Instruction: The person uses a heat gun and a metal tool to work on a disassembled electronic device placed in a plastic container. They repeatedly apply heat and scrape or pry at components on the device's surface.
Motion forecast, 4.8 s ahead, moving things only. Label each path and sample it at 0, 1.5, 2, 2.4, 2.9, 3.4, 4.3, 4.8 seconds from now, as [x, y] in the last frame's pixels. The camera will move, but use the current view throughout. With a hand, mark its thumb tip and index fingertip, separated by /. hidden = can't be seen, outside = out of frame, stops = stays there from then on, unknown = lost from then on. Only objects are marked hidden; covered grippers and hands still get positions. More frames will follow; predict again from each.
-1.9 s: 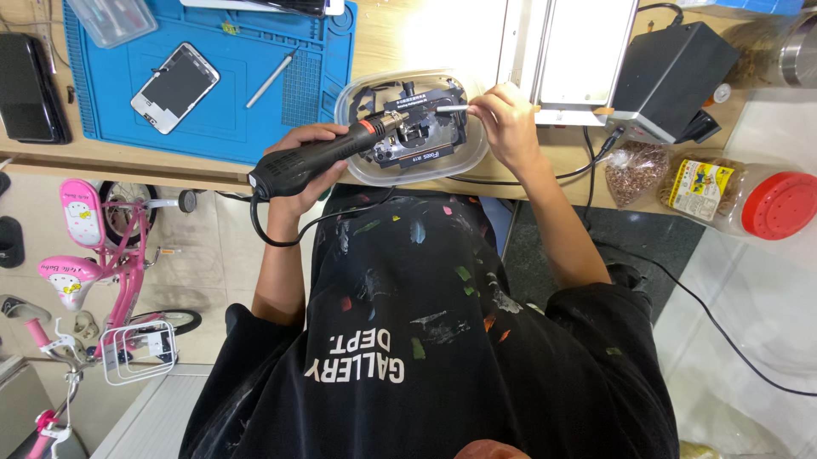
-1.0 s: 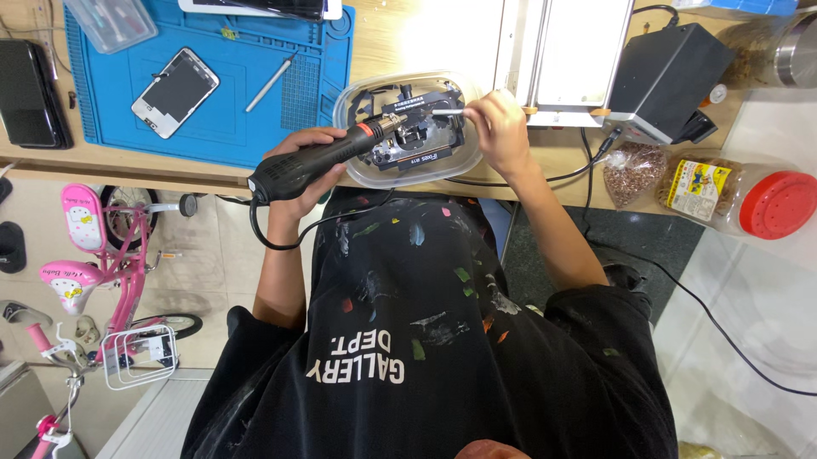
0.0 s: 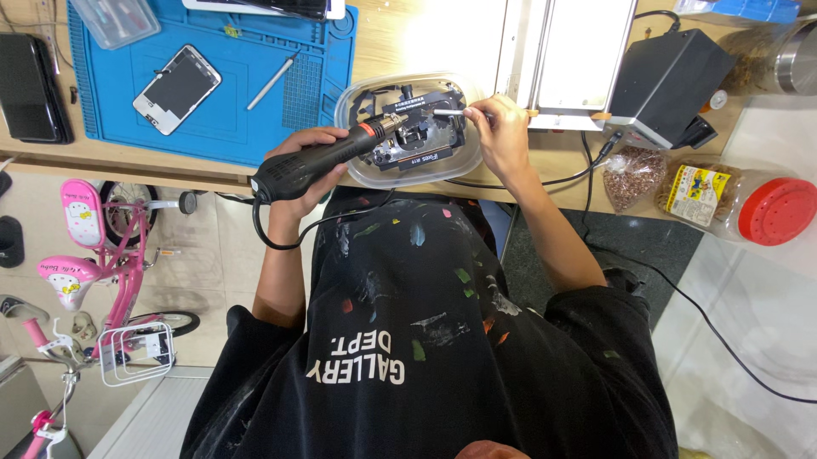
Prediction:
thin silver metal scraping tool: [458, 112] [456, 113] [457, 109] [455, 123] [455, 125] [454, 122] [469, 130] [459, 120]
right hand: [464, 109]/[469, 108] [465, 112]/[473, 114] [464, 105]/[473, 104] [462, 121]/[469, 123] [462, 124]/[467, 125] [459, 121]/[465, 120] [480, 131]/[485, 129] [467, 118]/[473, 118]

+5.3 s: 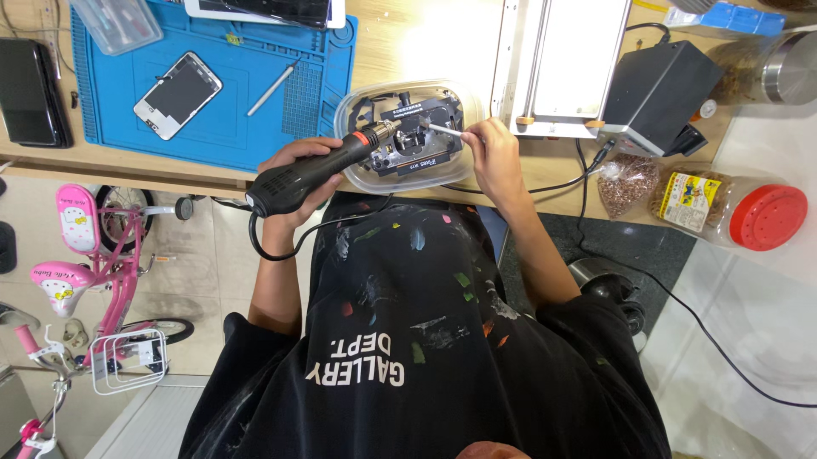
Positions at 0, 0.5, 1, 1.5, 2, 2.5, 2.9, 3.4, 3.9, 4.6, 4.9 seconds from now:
thin silver metal scraping tool: [454, 133] [454, 128] [453, 124] [454, 123] [464, 123] [435, 133] [438, 139] [442, 134] [440, 138] [442, 134] [440, 127]
right hand: [464, 133]/[470, 134] [464, 125]/[471, 127] [464, 120]/[470, 123] [467, 117]/[471, 120] [477, 121]/[482, 122] [444, 133]/[448, 131] [448, 139]/[450, 137] [452, 137]/[456, 135] [449, 143]/[452, 139] [450, 137]/[454, 133] [449, 130]/[452, 126]

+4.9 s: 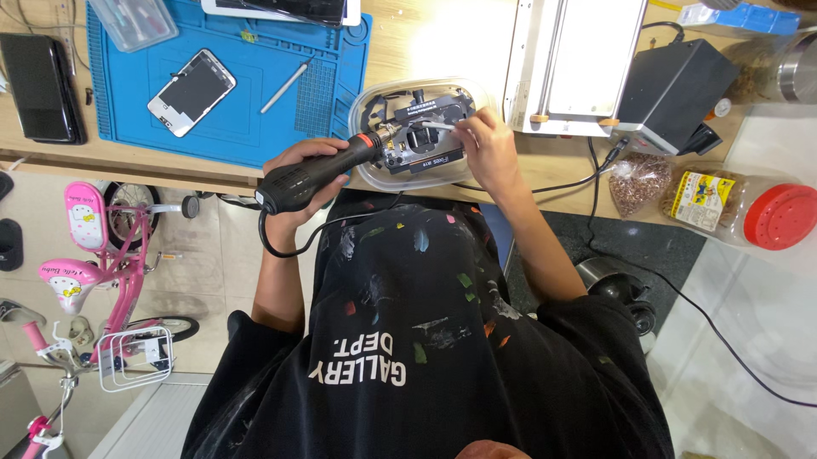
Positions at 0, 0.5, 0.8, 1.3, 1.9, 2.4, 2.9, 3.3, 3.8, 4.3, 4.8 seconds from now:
thin silver metal scraping tool: [447, 126] [444, 129] [445, 134] [441, 128] [438, 122] [440, 137] [438, 134] [435, 140] [435, 127] [435, 145] [432, 143]
right hand: [456, 129]/[459, 125] [453, 134]/[454, 130] [452, 137]/[453, 134] [455, 133]/[450, 129] [458, 124]/[452, 123] [448, 141]/[447, 135] [447, 141]/[444, 139] [443, 146]/[443, 138] [448, 131]/[445, 126] [439, 148]/[440, 143] [439, 151]/[440, 146]

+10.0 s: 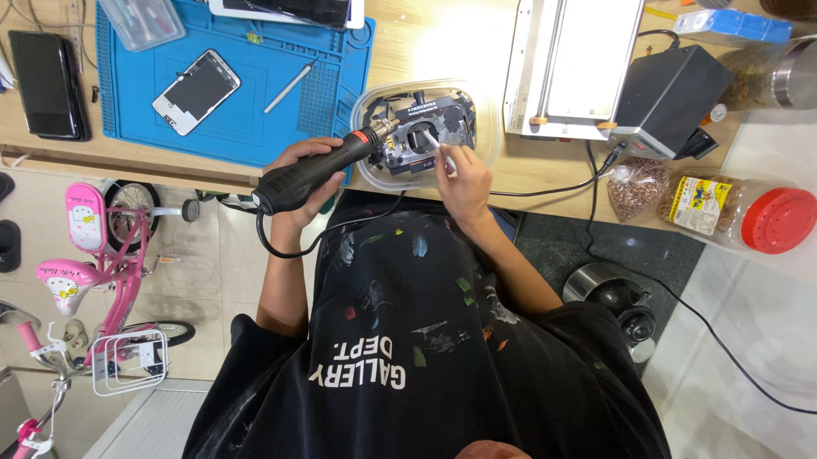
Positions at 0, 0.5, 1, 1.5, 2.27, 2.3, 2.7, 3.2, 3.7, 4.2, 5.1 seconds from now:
thin silver metal scraping tool: [439, 148] [443, 140] [451, 137] [434, 143] [438, 144] [440, 144] [442, 136] [438, 131] [429, 140] stops
left hand: [345, 173]/[328, 151] [346, 175]/[329, 151] [347, 175]/[330, 151] [346, 173]/[330, 151] [332, 170]/[312, 148] [332, 170]/[312, 148] [336, 173]/[316, 149] [337, 173]/[317, 152] [337, 176]/[318, 153] [340, 174]/[323, 151] [348, 168]/[330, 146]
right hand: [438, 153]/[441, 148] [445, 147]/[448, 143] [449, 145]/[455, 142] [437, 152]/[440, 147] [439, 151]/[443, 145] [439, 150]/[443, 143] [440, 140]/[446, 134] [443, 142]/[444, 131] [435, 146]/[436, 145] [427, 153]/[430, 146] [432, 144]/[435, 141]

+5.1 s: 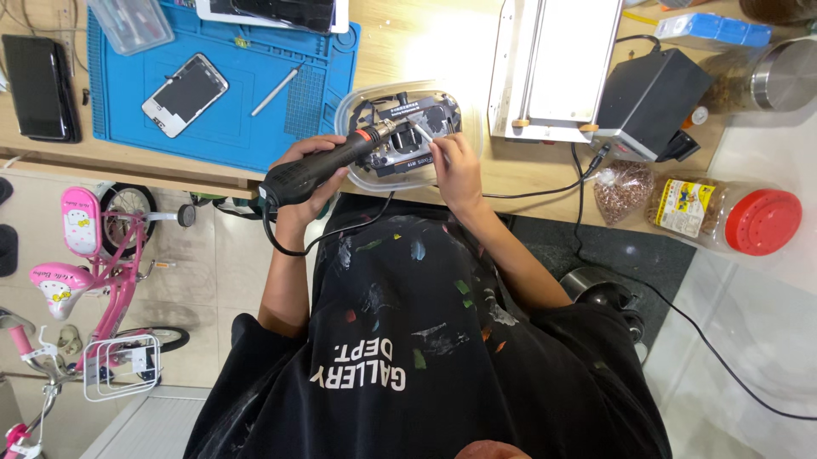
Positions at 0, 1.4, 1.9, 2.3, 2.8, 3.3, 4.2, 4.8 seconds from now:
thin silver metal scraping tool: [428, 138] [439, 137] [438, 126] [430, 125] [446, 119] [443, 117] [440, 123] [434, 116]
right hand: [432, 145]/[435, 141] [441, 140]/[443, 135] [442, 129]/[448, 125] [437, 130]/[438, 122] [450, 122]/[453, 115] [449, 119]/[451, 112] [442, 123]/[446, 119] [442, 120]/[441, 113]

